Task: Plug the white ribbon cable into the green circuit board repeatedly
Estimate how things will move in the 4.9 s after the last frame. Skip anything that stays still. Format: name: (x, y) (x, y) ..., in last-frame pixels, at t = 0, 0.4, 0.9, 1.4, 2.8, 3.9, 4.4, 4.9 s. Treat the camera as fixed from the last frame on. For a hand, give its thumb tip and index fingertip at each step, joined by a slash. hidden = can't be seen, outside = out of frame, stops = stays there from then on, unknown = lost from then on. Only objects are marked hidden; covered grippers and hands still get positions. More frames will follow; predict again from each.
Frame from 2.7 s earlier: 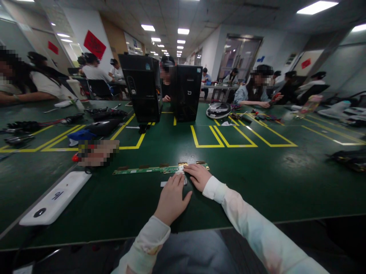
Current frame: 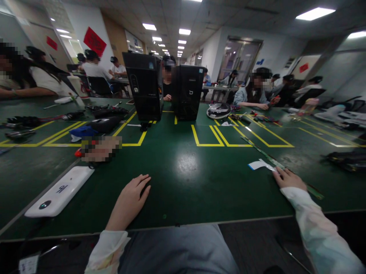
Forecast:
long green circuit board: (270, 159) (273, 156) (273, 156) (273, 156) (273, 156) (259, 158) (249, 156) (217, 156)
white ribbon cable: (260, 164) (261, 159) (256, 162) (199, 159) (160, 193) stops
right hand: (273, 171)/(276, 168) (271, 165)/(276, 165) (265, 164)/(268, 163) (209, 157)/(207, 153) (235, 156)/(237, 152) (278, 169)/(285, 166) (276, 171)/(281, 168) (248, 165)/(245, 160)

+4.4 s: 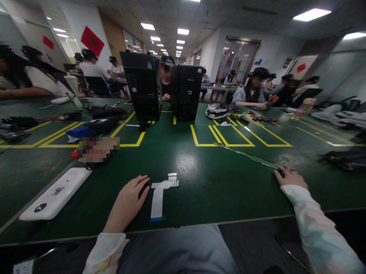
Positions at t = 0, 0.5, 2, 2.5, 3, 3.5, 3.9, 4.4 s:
long green circuit board: (249, 156) (217, 156) (161, 166) stops
white ribbon cable: (158, 193) (158, 193) (158, 193) (158, 193) (160, 185) (163, 184) stops
left hand: (149, 188)/(150, 179) (148, 187)/(150, 178) (149, 187)/(149, 178) (153, 188)/(154, 178) (181, 190)/(180, 179) (187, 188)/(183, 177) stops
right hand: (275, 170)/(280, 168) (247, 165)/(244, 160) (189, 176)/(184, 171) (189, 171)/(184, 171) (187, 176)/(182, 169) stops

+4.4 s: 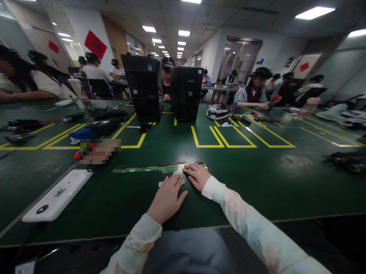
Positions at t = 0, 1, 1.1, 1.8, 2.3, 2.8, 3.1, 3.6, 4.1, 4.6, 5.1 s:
long green circuit board: (160, 169) (160, 168) (160, 168) (161, 169) (216, 161) (252, 162) (274, 163) (276, 159) stops
white ribbon cable: (164, 185) (167, 190) (167, 190) (169, 191) (224, 180) (248, 172) (261, 168) (264, 164) (261, 167) (215, 168) (164, 193)
left hand: (186, 191)/(185, 178) (151, 190)/(149, 178) stops
right hand: (189, 177)/(182, 170) (189, 176)/(182, 170) (189, 176)/(182, 170) (180, 188)/(177, 176) (233, 179)/(229, 170) unknown

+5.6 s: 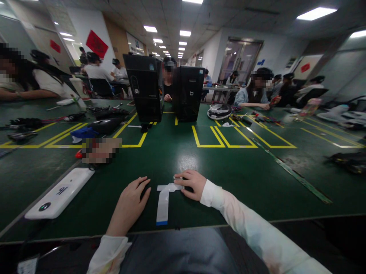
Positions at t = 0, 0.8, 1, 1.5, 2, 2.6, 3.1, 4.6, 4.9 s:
long green circuit board: (277, 160) (277, 160) (277, 160) (278, 160) (274, 161) (257, 161) (238, 156) (162, 167) (159, 170)
left hand: (150, 189)/(150, 180) (150, 189)/(150, 180) (150, 189)/(150, 180) (150, 189)/(150, 180) (150, 189)/(150, 180) (150, 189)/(150, 180) (150, 189)/(150, 180) (150, 189)/(150, 179) (156, 189)/(158, 180)
right hand: (182, 191)/(174, 183) (251, 162)/(261, 159) (263, 165)/(274, 164) (268, 164)/(280, 164) (267, 166)/(277, 166) (273, 170)/(278, 167) (262, 171)/(264, 165) (188, 180)/(185, 169) (186, 183)/(183, 172)

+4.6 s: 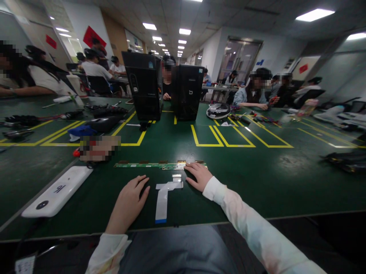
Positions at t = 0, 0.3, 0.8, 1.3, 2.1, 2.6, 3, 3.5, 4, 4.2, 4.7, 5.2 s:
long green circuit board: (161, 165) (158, 169) (159, 168) (159, 169) (159, 168) (160, 168) (159, 169) (159, 168) (160, 169) (171, 168) (239, 165) (263, 163)
white ribbon cable: (163, 195) (163, 195) (161, 188) (161, 186) (162, 185) (178, 181) (163, 191) (164, 191) (168, 190) (180, 190) (244, 184) (260, 174)
left hand: (149, 187)/(149, 178) (155, 188)/(157, 178) (182, 188)/(183, 180) (183, 188)/(183, 178) (183, 186)/(183, 178) (176, 182)/(180, 172) (144, 189)/(146, 179) (147, 192)/(148, 182) stops
right hand: (186, 179)/(183, 168) (185, 181)/(182, 170) (186, 181)/(182, 171) (186, 181)/(182, 171) (187, 182)/(182, 171) (186, 182)/(181, 171) (186, 182)/(182, 171) (177, 188)/(173, 176) (181, 187)/(177, 177) (192, 186)/(187, 176) (257, 183)/(251, 176) (275, 178)/(270, 174)

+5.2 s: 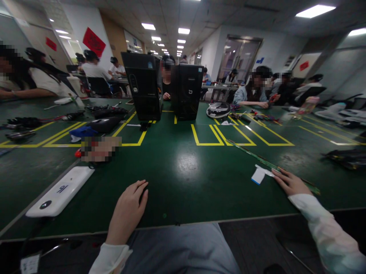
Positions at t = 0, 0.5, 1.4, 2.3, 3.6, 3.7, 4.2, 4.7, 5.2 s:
long green circuit board: (264, 161) (279, 162) (277, 159) (277, 159) (277, 159) (277, 159) (277, 159) (251, 161) (223, 160)
white ribbon cable: (261, 173) (266, 167) (263, 168) (173, 180) (161, 194) stops
right hand: (276, 176)/(271, 173) (280, 175)/(283, 172) (273, 173)/(275, 168) (190, 179)/(184, 172) (220, 162)/(224, 154) (234, 159)/(240, 154) (272, 167)/(281, 170) (268, 175)/(269, 168) (245, 174)/(240, 166)

